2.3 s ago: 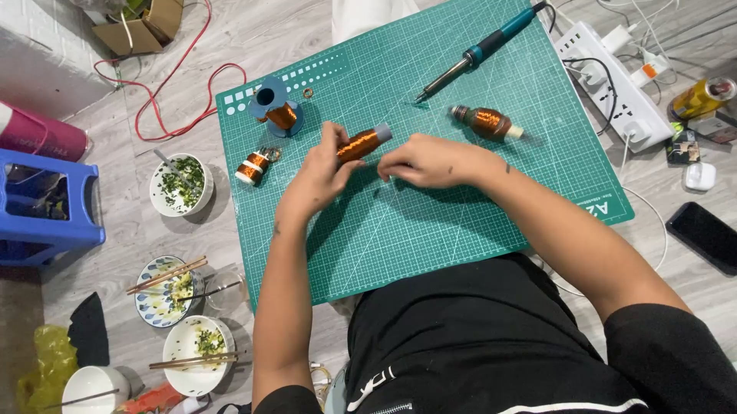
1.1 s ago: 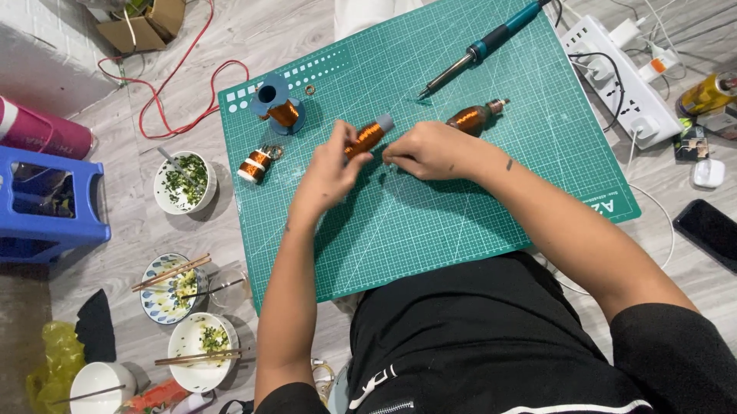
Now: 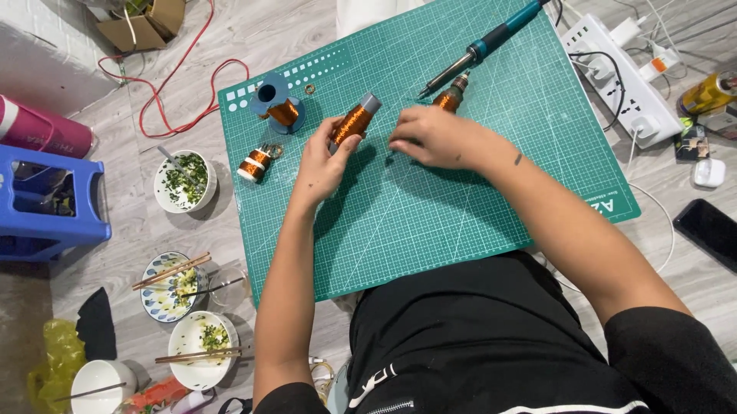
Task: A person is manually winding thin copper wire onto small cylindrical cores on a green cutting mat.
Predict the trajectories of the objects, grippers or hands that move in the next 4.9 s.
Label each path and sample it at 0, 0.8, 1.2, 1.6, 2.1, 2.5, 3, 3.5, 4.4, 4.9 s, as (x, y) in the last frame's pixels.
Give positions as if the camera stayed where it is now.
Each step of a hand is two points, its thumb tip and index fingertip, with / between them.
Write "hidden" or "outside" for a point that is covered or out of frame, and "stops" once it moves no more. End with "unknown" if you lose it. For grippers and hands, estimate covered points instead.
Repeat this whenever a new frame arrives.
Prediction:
grey tube wound with copper wire: (354, 123) (361, 125) (351, 113) (337, 110) (358, 129) (392, 165) (351, 118) (324, 105) (341, 116) (343, 122)
left hand: (359, 136)/(354, 121) (365, 138)/(359, 117) (352, 126)/(354, 108) (341, 119)/(335, 104) (362, 140)/(357, 122) (384, 180)/(386, 148) (354, 128)/(355, 106) (328, 111)/(329, 96) (360, 127)/(333, 108) (366, 134)/(358, 115)
right hand: (396, 145)/(396, 145) (466, 54)/(465, 51) (381, 144)/(369, 148) (363, 172)/(360, 181) (391, 139)/(381, 141) (397, 113)/(388, 117) (393, 118)/(395, 126) (395, 112)/(387, 112) (390, 124)/(385, 123) (388, 132)/(381, 132)

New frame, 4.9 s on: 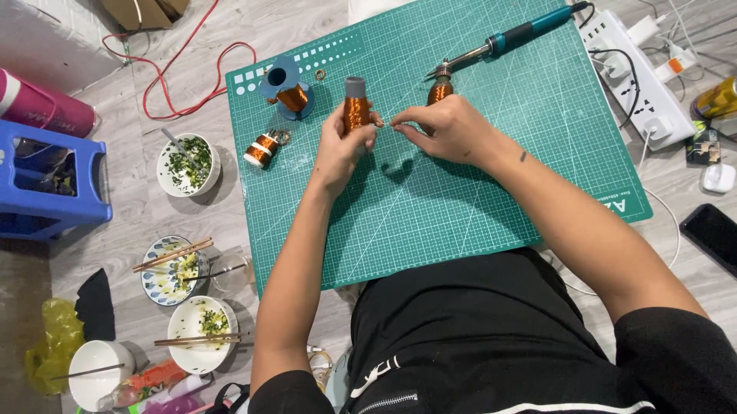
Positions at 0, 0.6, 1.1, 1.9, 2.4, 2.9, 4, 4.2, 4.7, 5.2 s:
grey tube wound with copper wire: (357, 112) (366, 122) (362, 123) (377, 126) (387, 134) (368, 130) (369, 126) (369, 123) (370, 117) (371, 144)
left hand: (380, 125)/(372, 105) (393, 124)/(385, 117) (390, 123)/(388, 116) (397, 123)/(390, 119) (407, 138)/(401, 120) (394, 125)/(387, 117) (395, 127)/(388, 120) (389, 126)/(381, 118) (380, 129)/(377, 101) (375, 159)/(368, 128)
right hand: (402, 124)/(395, 124) (403, 125)/(395, 122) (405, 116)/(399, 112) (410, 123)/(406, 117) (414, 127)/(409, 118) (403, 134)/(403, 123) (397, 131)/(390, 114) (399, 126)/(391, 118) (405, 131)/(398, 133) (400, 139)/(395, 139)

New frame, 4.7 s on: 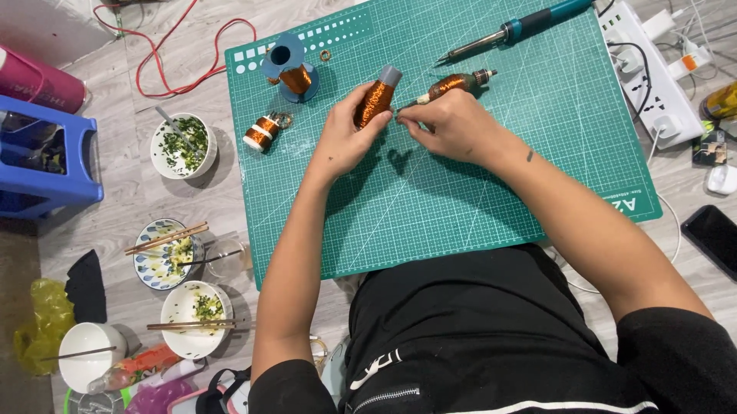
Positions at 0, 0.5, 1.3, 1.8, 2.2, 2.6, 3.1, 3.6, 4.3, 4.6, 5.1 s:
grey tube wound with copper wire: (374, 102) (375, 131) (383, 114) (339, 85) (317, 77) (319, 77) (243, 74) (39, 132) (126, 77) (225, 43) (345, 72)
dark bulbous spindle of copper wire: (453, 86) (453, 86) (444, 95) (413, 94) (397, 89) (411, 56) (450, 29) (510, 67) (520, 75) (508, 75) (508, 75)
left hand: (385, 115)/(382, 86) (379, 147)/(373, 114) (393, 128)/(394, 98) (352, 93)/(352, 75) (330, 81)/(326, 66) (336, 80)/(330, 60) (265, 67)/(247, 50) (51, 119)/(46, 114) (165, 86)/(123, 39) (271, 63)/(235, 3) (356, 95)/(344, 52)
right hand: (410, 118)/(403, 119) (406, 126)/(401, 126) (460, 80)/(427, 67) (433, 86)/(432, 75) (419, 83)/(425, 76) (437, 71)/(440, 70) (480, 38)/(483, 37) (548, 67)/(543, 62) (550, 67)/(549, 57) (438, 97)/(426, 30) (398, 132)/(387, 135)

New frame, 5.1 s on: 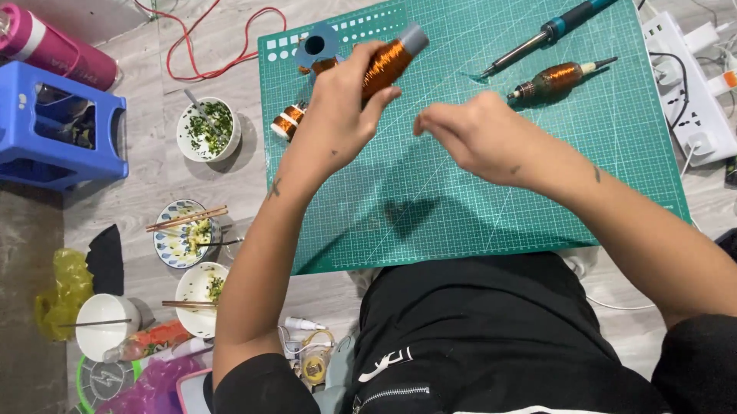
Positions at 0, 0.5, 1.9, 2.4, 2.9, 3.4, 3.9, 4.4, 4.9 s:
grey tube wound with copper wire: (386, 66) (442, 150) (420, 153) (432, 162) (435, 159) (435, 126) (409, 97) (420, 140) (408, 118)
left hand: (395, 89)/(387, 45) (431, 161)/(430, 119) (398, 165)/(400, 138) (417, 168)/(416, 150) (420, 170)/(414, 146) (430, 140)/(421, 112) (410, 116)/(410, 80) (414, 160)/(427, 127) (417, 137)/(423, 101)
right hand: (434, 130)/(423, 132) (441, 106)/(433, 119) (452, 143)/(436, 159) (455, 140)/(439, 158) (456, 127)/(447, 137) (458, 122)/(452, 130) (447, 131)/(436, 149) (448, 98)/(445, 110) (441, 118)/(437, 132)

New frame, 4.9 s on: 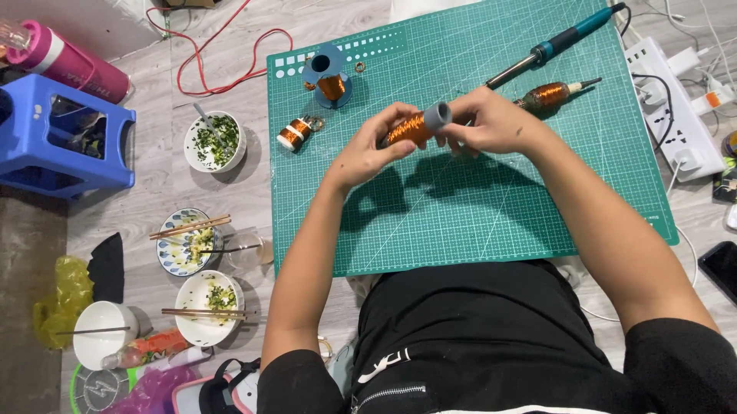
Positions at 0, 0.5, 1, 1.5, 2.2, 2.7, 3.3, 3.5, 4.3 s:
grey tube wound with copper wire: (412, 128) (398, 104) (382, 98) (393, 100) (396, 95) (387, 89) (373, 85) (364, 85) (403, 104)
left hand: (420, 146)/(427, 113) (415, 107)/(415, 111) (389, 104)/(404, 98) (400, 103)/(413, 105) (405, 98)/(412, 104) (395, 91)/(406, 99) (381, 90)/(395, 96) (368, 88)/(386, 93) (409, 113)/(422, 110)
right hand: (443, 130)/(439, 142) (435, 112)/(417, 106) (427, 137)/(416, 103) (443, 95)/(433, 90) (523, 35)/(509, 65) (554, 14)/outside (599, 47)/(588, 15) (565, 76)/(564, 57) (586, 94)/(519, 97)

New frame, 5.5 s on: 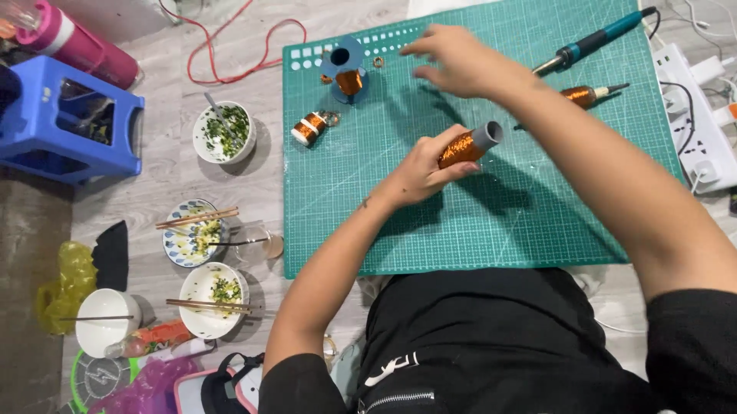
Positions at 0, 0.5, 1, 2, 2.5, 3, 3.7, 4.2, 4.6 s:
grey tube wound with copper wire: (463, 147) (447, 124) (452, 131) (464, 113) (443, 131) (437, 131) (441, 128) (452, 111) (449, 119)
left hand: (478, 169)/(481, 142) (462, 139)/(462, 131) (463, 147)/(468, 127) (449, 143)/(440, 154) (458, 140)/(452, 139) (454, 138)/(449, 142) (456, 136)/(452, 137) (459, 129)/(458, 125) (463, 127)/(461, 128)
right hand: (418, 73)/(406, 51) (431, 77)/(428, 71) (569, 35)/(562, 17) (336, 84)/(331, 78) unknown

